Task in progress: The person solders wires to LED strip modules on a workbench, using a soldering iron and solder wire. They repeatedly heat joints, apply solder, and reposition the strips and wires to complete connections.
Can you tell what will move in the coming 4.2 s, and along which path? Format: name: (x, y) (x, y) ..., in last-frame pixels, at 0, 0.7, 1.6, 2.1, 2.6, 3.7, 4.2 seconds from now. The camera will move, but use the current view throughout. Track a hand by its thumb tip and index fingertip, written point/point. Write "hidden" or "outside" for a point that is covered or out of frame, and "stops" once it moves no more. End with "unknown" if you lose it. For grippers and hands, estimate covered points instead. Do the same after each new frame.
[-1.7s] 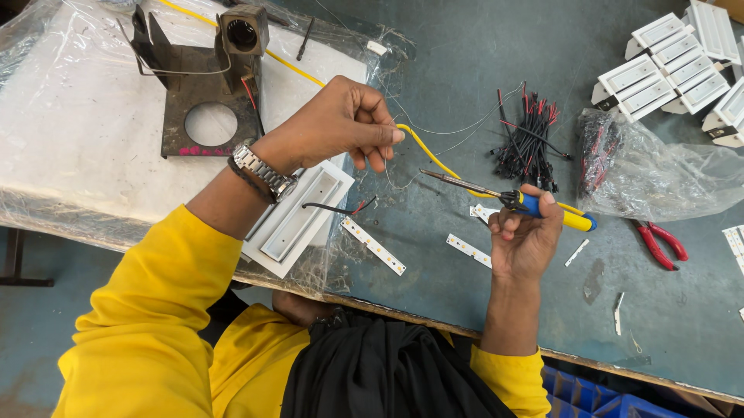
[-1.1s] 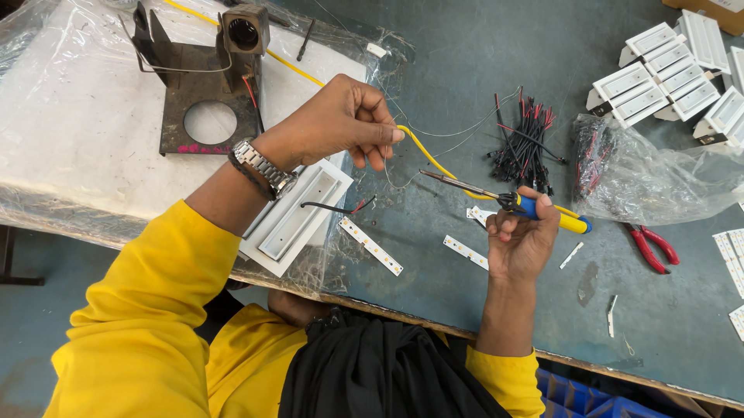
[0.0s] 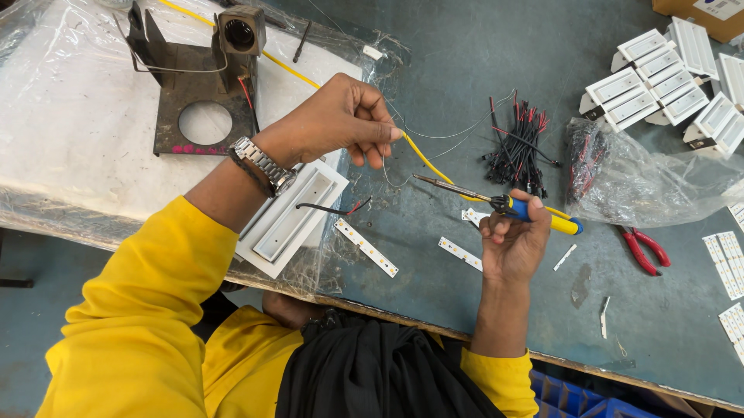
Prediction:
yellow and blue soldering iron: (510, 206) (521, 205) (521, 230) (515, 228) (509, 230) (511, 244) (506, 266)
thin silver solder wire: (407, 130) (405, 151) (369, 161) stops
white LED strip: (366, 247) (366, 247) (366, 247) (366, 247) (365, 269) stops
black lead wire with red tip: (329, 209) (329, 209) (318, 234) (316, 227) (314, 231) (315, 242) (316, 243)
left hand: (396, 131)/(387, 137) (395, 145)/(385, 150) (355, 268)/(359, 256) (342, 260)/(342, 251) (339, 275)/(337, 266) (314, 314)/(345, 277) (324, 295)/(344, 275)
right hand: (540, 203)/(515, 197) (549, 200)/(528, 196) (551, 230)/(531, 227) (545, 227)/(524, 228) (541, 229)/(519, 231) (545, 244)/(520, 246) (542, 258)/(513, 268)

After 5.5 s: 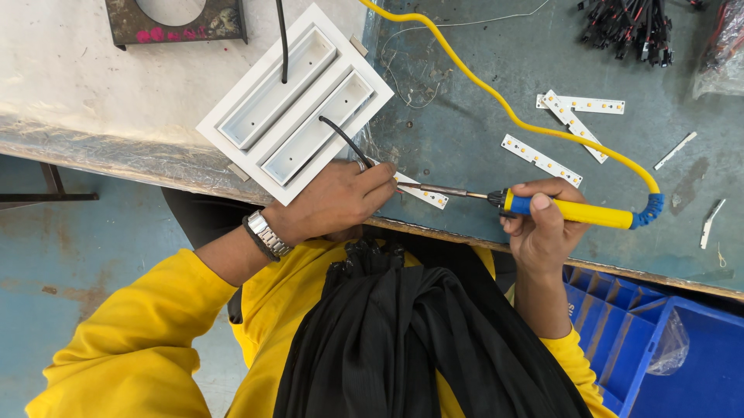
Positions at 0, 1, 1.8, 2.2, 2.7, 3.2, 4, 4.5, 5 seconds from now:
yellow and blue soldering iron: (517, 203) (515, 214) (520, 227) (513, 225) (504, 237) (523, 230) (512, 228) (503, 248) (508, 249)
right hand: (541, 196)/(524, 194) (537, 209)/(523, 203) (536, 226)/(524, 212) (529, 223)/(516, 209) (512, 238)/(502, 226) (542, 234)/(529, 220) (528, 228)/(513, 216) (508, 246)/(497, 235) (521, 252)/(506, 238)

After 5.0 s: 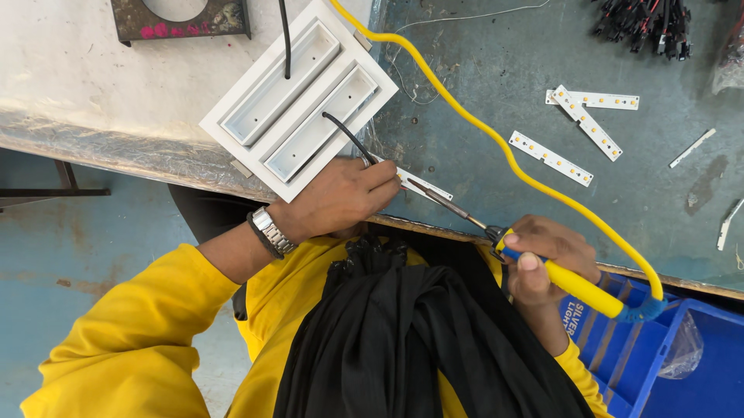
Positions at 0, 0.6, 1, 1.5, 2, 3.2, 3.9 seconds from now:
yellow and blue soldering iron: (515, 248) (514, 202) (505, 167) (473, 175) (467, 165) (474, 136) (482, 133)
black lead wire with red tip: (355, 140) (355, 139) (357, 135) (359, 132) (362, 127) (363, 126) (368, 125)
left hand: (373, 197)/(388, 182) (375, 198)/(390, 176) (383, 199)/(388, 182) (388, 184)/(390, 172) (390, 185)/(394, 175) (398, 185)/(408, 173) (407, 188)/(406, 176)
right hand: (529, 252)/(513, 237) (514, 252)/(523, 212) (449, 205)/(472, 200) (420, 209)/(439, 203) (409, 208)/(432, 194) (419, 191)/(438, 169) (419, 188)/(448, 157)

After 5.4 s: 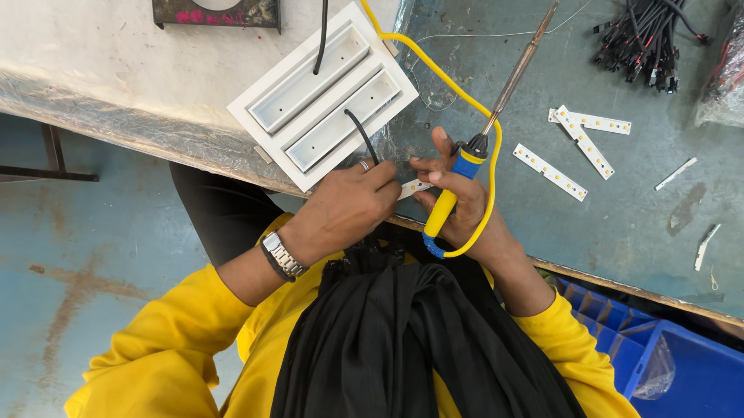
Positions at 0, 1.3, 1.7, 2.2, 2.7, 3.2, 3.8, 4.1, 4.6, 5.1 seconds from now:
yellow and blue soldering iron: (473, 153) (586, 124) (581, 108) (575, 104) stops
right hand: (417, 199)/(434, 178) (621, 115)/(597, 113) (611, 94)/(585, 92) (601, 90)/(576, 90) stops

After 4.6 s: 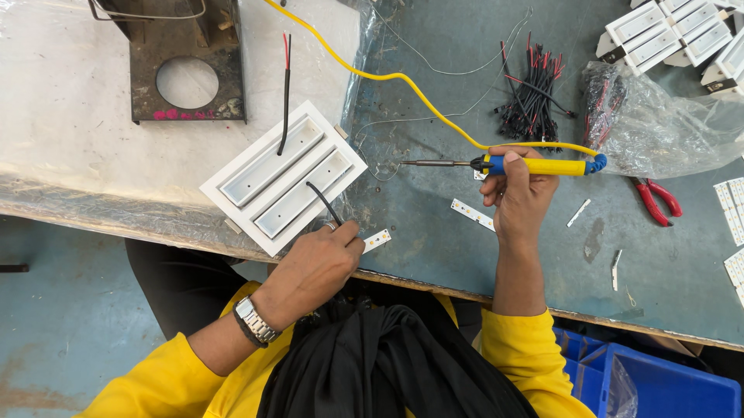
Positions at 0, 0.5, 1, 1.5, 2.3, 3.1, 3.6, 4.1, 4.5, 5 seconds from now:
yellow and blue soldering iron: (496, 165) (494, 165) (498, 169) (520, 179) (488, 263) (459, 264) (454, 267) (456, 277) (452, 278) (448, 290)
right hand: (514, 153)/(496, 153) (512, 153)/(495, 153) (516, 157)/(499, 158) (544, 167)/(523, 171) (510, 259)/(492, 252) (472, 259)/(460, 252) (464, 262)/(452, 255) (462, 277)/(453, 267) (460, 276)/(450, 267) (448, 289)/(440, 279)

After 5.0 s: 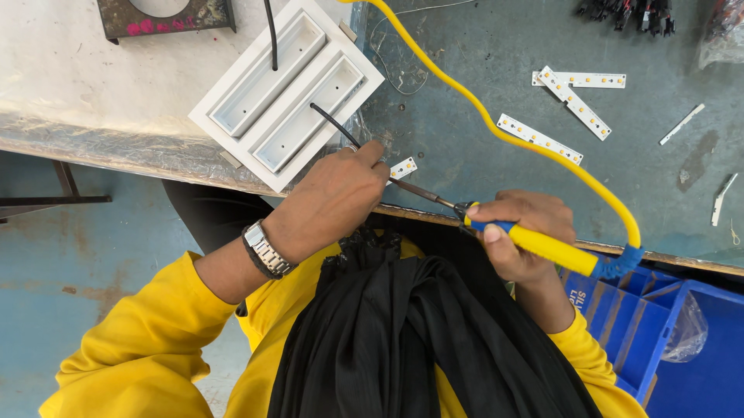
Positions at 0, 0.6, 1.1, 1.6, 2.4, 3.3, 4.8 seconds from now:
yellow and blue soldering iron: (488, 223) (505, 225) (499, 221) (495, 225) (498, 233) (480, 247) (562, 127)
white LED strip: (385, 178) (386, 179) (385, 182) (387, 180) (389, 180) (389, 181) (400, 157)
black lead wire with red tip: (344, 131) (345, 132) (344, 132) (347, 130) (349, 131) (349, 132) (357, 115)
left hand: (361, 186)/(366, 180) (364, 185)/(367, 181) (373, 191)/(367, 186) (377, 191)/(374, 181) (377, 189)/(373, 183) (374, 190)/(373, 185) (399, 165)/(390, 160)
right hand: (488, 223)/(481, 211) (504, 224)/(496, 210) (500, 220)/(491, 204) (496, 226)/(488, 210) (503, 235)/(493, 220) (487, 252)/(476, 237) (598, 131)/(577, 119)

